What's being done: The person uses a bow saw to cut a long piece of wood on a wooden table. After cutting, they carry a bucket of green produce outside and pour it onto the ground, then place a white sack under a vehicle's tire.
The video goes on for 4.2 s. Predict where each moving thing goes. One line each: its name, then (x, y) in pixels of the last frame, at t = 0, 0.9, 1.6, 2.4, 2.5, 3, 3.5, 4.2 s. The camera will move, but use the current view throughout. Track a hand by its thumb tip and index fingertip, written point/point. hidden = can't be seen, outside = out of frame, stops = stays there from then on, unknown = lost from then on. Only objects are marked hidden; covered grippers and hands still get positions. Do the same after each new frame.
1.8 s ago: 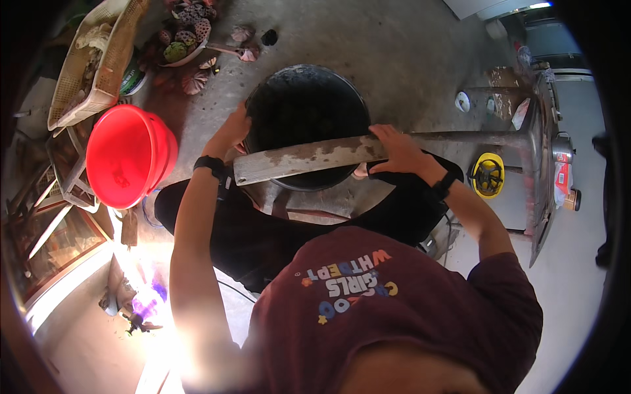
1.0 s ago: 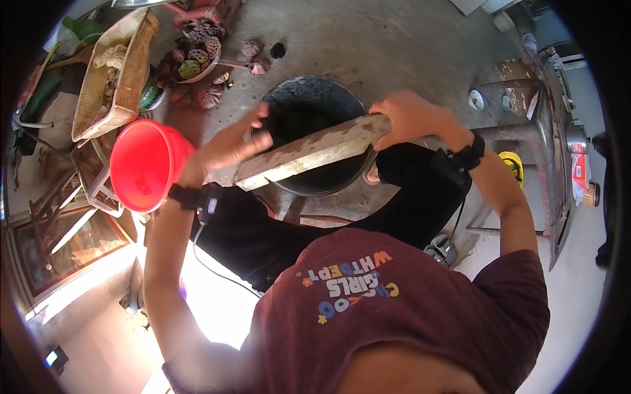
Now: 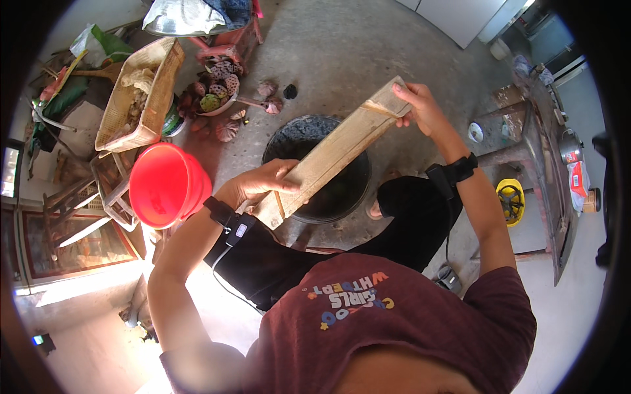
long notched wooden plank: (330, 154) (347, 143) (342, 134) (349, 117) (352, 107) (395, 58) (561, 112) hidden
left hand: (299, 192)/(314, 174) (292, 191)/(299, 147) (285, 175)/(295, 142) (305, 145)/(311, 136) (310, 134)/(316, 130) (343, 74)/(345, 79) (544, 101)/(530, 98) (558, 45)/(561, 65)
right hand: (395, 85)/(388, 98) (420, 84)/(410, 94) (418, 83)/(409, 94) (416, 62)/(410, 79) (413, 55)/(408, 72) (464, 113)/(438, 126) (548, 191)/(525, 184) unknown

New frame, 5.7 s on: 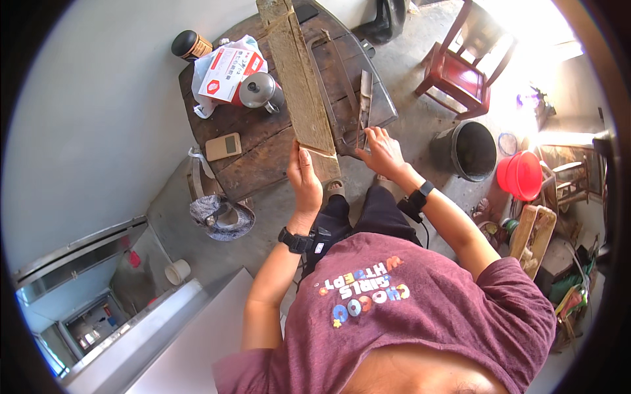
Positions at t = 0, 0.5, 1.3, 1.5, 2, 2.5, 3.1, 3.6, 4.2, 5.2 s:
long notched wooden plank: hidden (293, 112) (283, 104) (278, 107) (292, 107) (300, 106) (308, 99) (357, 95) (383, 93) (385, 103)
metal-framed bow saw: (334, 94) (334, 94) (334, 94) (334, 94) (334, 94) (334, 94) (359, 81) (500, 88) (475, 98) (399, 108)
rusty metal blade tool with thin prongs: (365, 106) (365, 104) (317, 143) (312, 142) (298, 128) stops
right hand: (358, 151)/(368, 134) (359, 128)/(380, 120) (319, 144)/(321, 151) (312, 148)/(313, 151) (355, 138)/(361, 128) (352, 163)/(362, 137) (383, 142)/(391, 138) (480, 167)/(482, 161) (466, 188)/(464, 184) (392, 193)/(395, 184)

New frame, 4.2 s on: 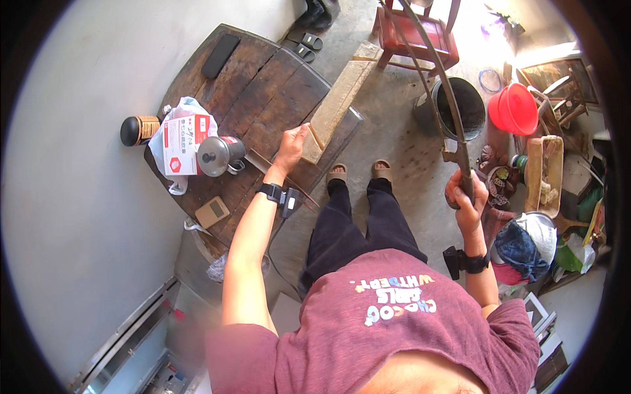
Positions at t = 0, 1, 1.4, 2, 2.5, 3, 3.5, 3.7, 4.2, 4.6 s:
metal-framed bow saw: (439, 89) (355, 128) (359, 146) (331, 166) (343, 158) (335, 149) (332, 153) (333, 154) (331, 152) (328, 150)
left hand: (306, 127)/(314, 127) (314, 150)/(312, 142) (330, 168)/(315, 143) (329, 163)/(312, 142) (322, 165)/(308, 143) stops
right hand: (456, 190)/(454, 183) (378, 220)/(379, 209) (380, 226)/(381, 217) (356, 244)/(358, 236) (364, 244)/(364, 231) (360, 231)/(359, 222) (356, 228)/(355, 218) stops

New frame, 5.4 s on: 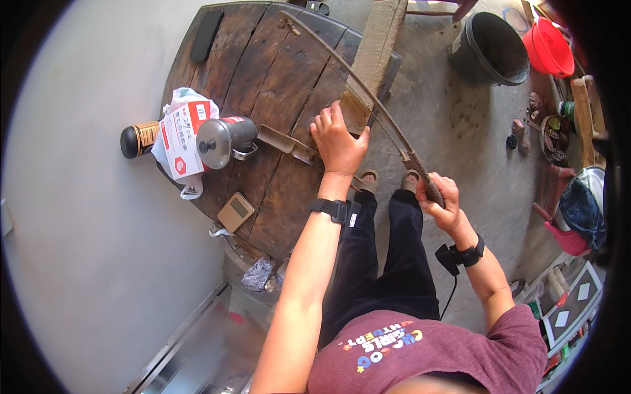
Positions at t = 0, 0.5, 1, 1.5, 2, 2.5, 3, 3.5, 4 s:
long notched wooden plank: (375, 54) (376, 54) (374, 58) (369, 63) stops
metal-framed bow saw: (365, 96) (367, 93) (362, 99) (366, 102) (367, 108) (356, 90) (350, 85) (358, 92) (367, 97)
right hand: (424, 205)/(421, 192) (423, 207)/(422, 194) (420, 204)/(417, 191) (431, 207)/(424, 195) (428, 219)/(420, 205) (417, 199)/(408, 185) (413, 188)/(405, 175) (421, 195)/(412, 185) (420, 202)/(412, 187)

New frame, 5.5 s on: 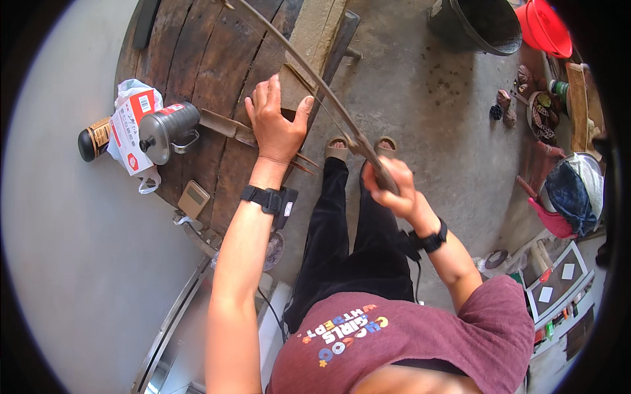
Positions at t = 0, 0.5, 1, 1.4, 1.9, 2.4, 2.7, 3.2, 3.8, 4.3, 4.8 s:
metal-framed bow saw: (312, 81) (312, 75) (300, 62) (291, 67) (285, 69) (288, 85) (273, 71) (281, 72) (292, 60) (309, 63) (291, 61)
right hand: (377, 193)/(370, 179) (376, 191)/(370, 178) (363, 176)/(355, 162) (363, 175)/(356, 162) (356, 180)/(350, 161) (364, 192)/(361, 174) (355, 180)/(352, 160) (355, 175)/(348, 159) (366, 168)/(360, 152) (383, 177)/(377, 162) (370, 157)/(361, 144)

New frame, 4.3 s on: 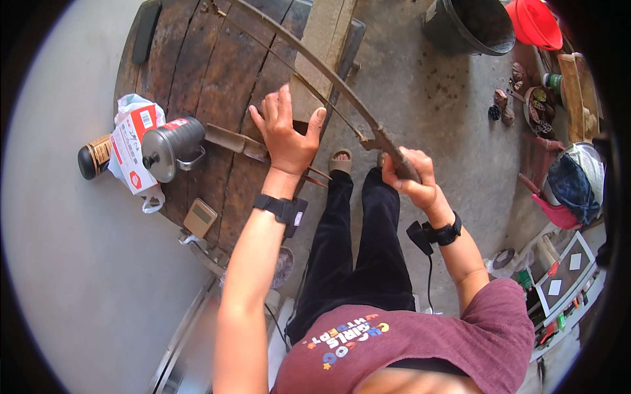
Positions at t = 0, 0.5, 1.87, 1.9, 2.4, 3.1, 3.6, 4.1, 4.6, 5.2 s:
metal-framed bow saw: (317, 74) (301, 72) (311, 76) (312, 77) (307, 60) (311, 71) (293, 69) (294, 67) (294, 72) (304, 87)
right hand: (397, 186)/(390, 171) (383, 167)/(375, 154) (387, 177)/(376, 158) (388, 180)/(377, 161) (374, 172)/(365, 155) (382, 186)/(375, 167) (371, 174)/(363, 160) (365, 165)/(356, 151) (369, 181)/(361, 167) (371, 201)/(364, 180)

